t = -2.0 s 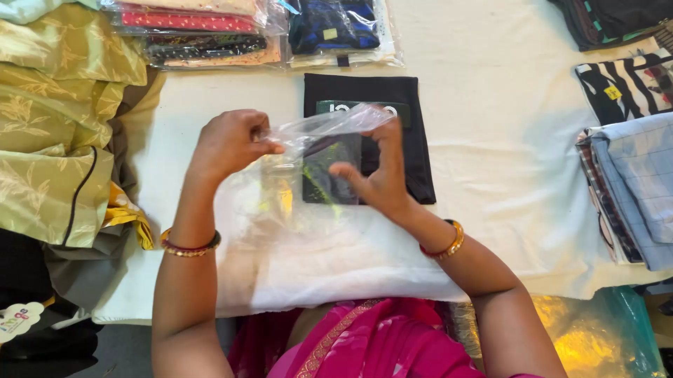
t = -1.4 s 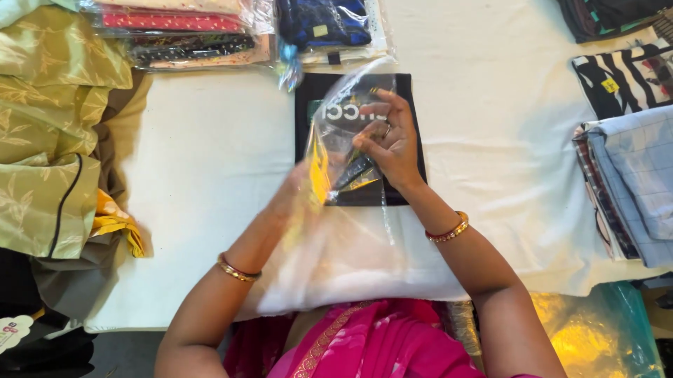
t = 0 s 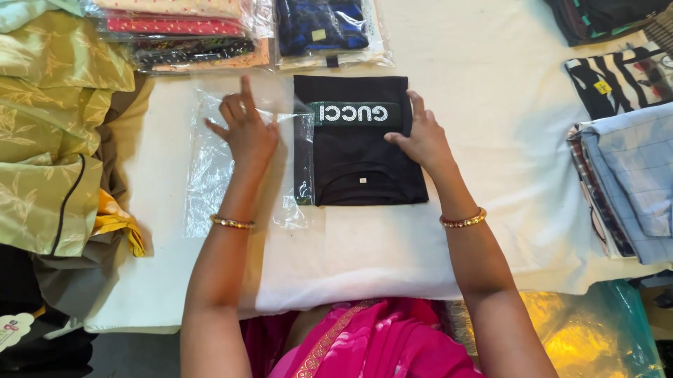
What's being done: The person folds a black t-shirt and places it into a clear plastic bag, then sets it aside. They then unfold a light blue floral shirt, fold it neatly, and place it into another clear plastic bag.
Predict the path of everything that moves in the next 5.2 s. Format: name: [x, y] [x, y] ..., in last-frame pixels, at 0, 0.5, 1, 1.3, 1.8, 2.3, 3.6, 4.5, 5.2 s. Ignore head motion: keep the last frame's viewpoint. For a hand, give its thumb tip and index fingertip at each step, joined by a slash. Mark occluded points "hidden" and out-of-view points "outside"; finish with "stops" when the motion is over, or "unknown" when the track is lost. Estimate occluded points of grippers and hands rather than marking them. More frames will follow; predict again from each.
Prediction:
clear plastic bag: [252, 160] [261, 160] [273, 169] [277, 169] [275, 171] [303, 156] [266, 142] [260, 150] [262, 152]
black Gucci t-shirt: [357, 140] [360, 137] [437, 146] [426, 143] [423, 146] [429, 143] [427, 158] [426, 178] [415, 205]
left hand: [277, 126]/[239, 80] [309, 133]/[297, 114] [318, 154]/[339, 145] [325, 154]/[345, 147] [326, 155]/[326, 124] [343, 145]/[332, 105] [339, 163]/[353, 124] [340, 159]/[339, 158] [324, 150]/[352, 131]
right hand: [388, 136]/[414, 90] [385, 148]/[414, 97] [485, 138]/[474, 117] [406, 163]/[427, 133] [424, 161]/[417, 132] [448, 145]/[437, 119] [454, 167]/[436, 135] [454, 192]/[430, 154] [444, 214]/[409, 183]

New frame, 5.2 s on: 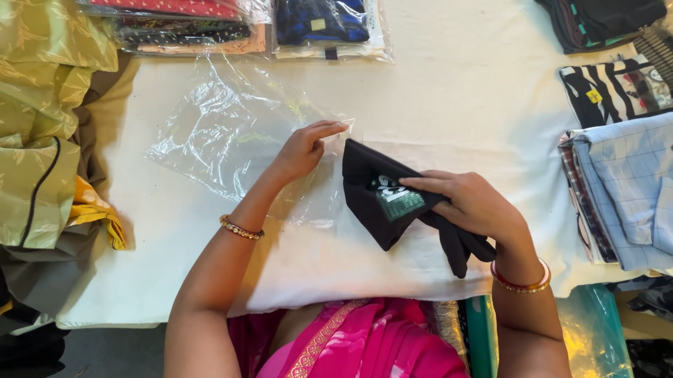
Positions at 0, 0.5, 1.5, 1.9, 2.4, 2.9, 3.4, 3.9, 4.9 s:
clear plastic bag: [252, 142] [253, 152] [336, 96] [336, 113] [333, 114] [336, 138] [326, 149] [290, 120] [282, 137]
black Gucci t-shirt: [408, 200] [384, 196] [389, 161] [365, 176] [361, 193] [354, 185] [359, 180] [328, 167] [319, 175]
left hand: [316, 142]/[346, 124] [330, 154]/[363, 132] [374, 166]/[377, 119] [325, 163]/[337, 111] [343, 137]/[360, 112] [365, 160]/[368, 153] [376, 143]/[394, 114] [354, 129]/[346, 99] [328, 142]/[321, 121]
right hand: [436, 210]/[402, 178] [403, 198]/[375, 167] [400, 149]/[386, 132] [380, 173]/[367, 151] [363, 182]/[350, 163] [367, 179]/[363, 163] [363, 193]/[361, 188] [325, 171]/[329, 161] [347, 215]/[324, 176]

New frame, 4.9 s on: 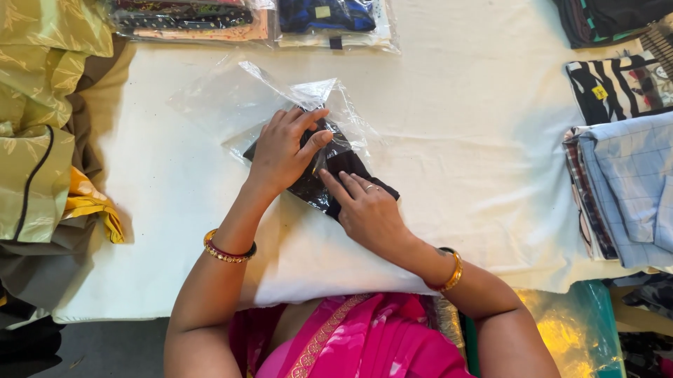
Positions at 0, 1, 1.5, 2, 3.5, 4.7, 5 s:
clear plastic bag: [284, 128] [287, 131] [291, 127] [291, 124] [260, 121] [261, 137] [278, 149]
black Gucci t-shirt: [321, 168] [334, 168] [339, 163] [338, 165] [270, 127] [262, 136] [278, 146]
left hand: [331, 135]/[324, 113] [343, 142]/[331, 105] [339, 184]/[354, 149] [350, 183]/[373, 152] [332, 157]/[352, 137] [369, 177]/[384, 163] [359, 158]/[354, 141]
right hand: [348, 209]/[326, 169] [401, 163]/[405, 139] [362, 191]/[354, 171] [331, 149]/[316, 114] [269, 170]/[246, 137] [248, 141]/[235, 96] [300, 164]/[282, 136]

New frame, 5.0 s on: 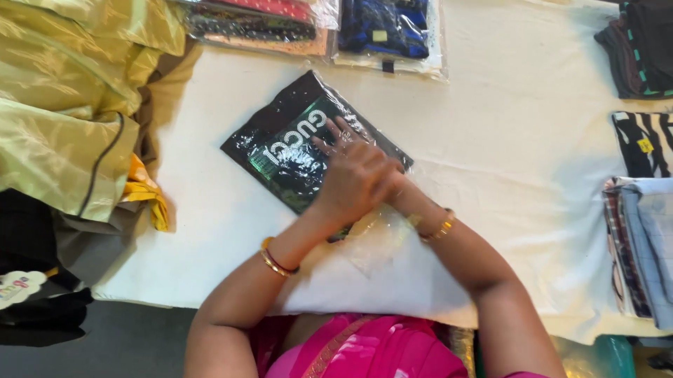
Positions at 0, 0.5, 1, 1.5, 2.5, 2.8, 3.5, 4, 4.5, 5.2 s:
clear plastic bag: [318, 160] [345, 167] [353, 169] [365, 177] [363, 155] [360, 156] [360, 152] [352, 158] [364, 163] outside
black Gucci t-shirt: [316, 155] [345, 163] [353, 165] [363, 171] [362, 149] [357, 150] [360, 152] [352, 158] [364, 163] outside
left hand: [398, 179]/[395, 162] [377, 165]/[369, 122] [384, 205]/[384, 158] [382, 241]/[388, 198] [304, 208]/[296, 177] [321, 233]/[299, 179] [286, 208]/[299, 206] [280, 212]/[273, 184] [303, 202]/[290, 151] outside
right hand: [335, 175]/[320, 146] [369, 192]/[365, 153] [374, 204]/[368, 166] [440, 244]/[428, 206] [432, 207]/[433, 180] [426, 205]/[420, 180] [427, 189]/[432, 193] [430, 204]/[417, 176] [412, 190]/[411, 153] outside

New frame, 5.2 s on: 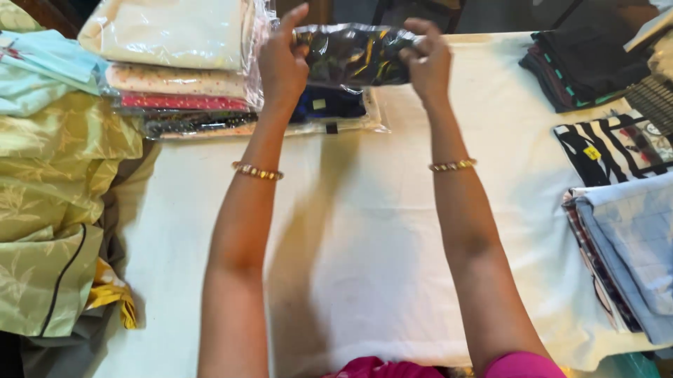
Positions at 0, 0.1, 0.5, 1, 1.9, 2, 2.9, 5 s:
clear plastic bag: [355, 55] [351, 60] [357, 19] [335, 65] [333, 71] [331, 73] [331, 99] [331, 99]
black Gucci t-shirt: [355, 57] [351, 62] [357, 19] [335, 65] [333, 71] [331, 73] [331, 99] [331, 99]
light blue floral shirt: [44, 69] [44, 69] [44, 69] [44, 69] [44, 69] [44, 69] [44, 69] [100, 132]
left hand: [302, 45]/[302, 6] [301, 64]/[302, 30] [309, 32]/[310, 0] [295, 87]/[302, 73] [313, 141]/[333, 101] [313, 142]/[332, 102] [319, 251]/[325, 216] [304, 168]/[302, 159]
right hand: [403, 54]/[408, 23] [390, 60]/[393, 34] [396, 18]/outside [372, 93]/[376, 74] [366, 99]/[375, 88] [366, 98]/[375, 88] [659, 350]/outside [607, 261]/[620, 264]

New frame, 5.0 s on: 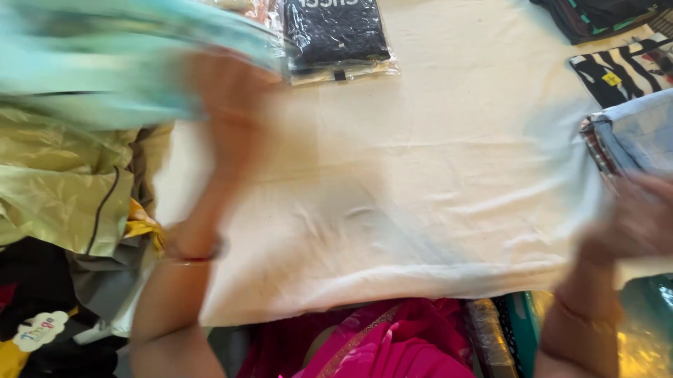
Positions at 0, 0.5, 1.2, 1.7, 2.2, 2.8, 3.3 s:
light blue floral shirt: [121, 58] [362, 134] [341, 115] [331, 135] [331, 135] [327, 140] [332, 129]
left hand: [303, 102]/[300, 93] [345, 150]/[337, 123] [145, 110]/[111, 94] [208, 115]/[191, 82] [290, 195]/[294, 151] [280, 169]/[288, 160] [278, 145]/[270, 121]
right hand: [581, 155]/[593, 154] [396, 150]/[398, 119] [542, 68]/[546, 55] [502, 104]/[498, 76] [446, 184]/[428, 148] [424, 162]/[418, 138] [480, 91]/[506, 62]

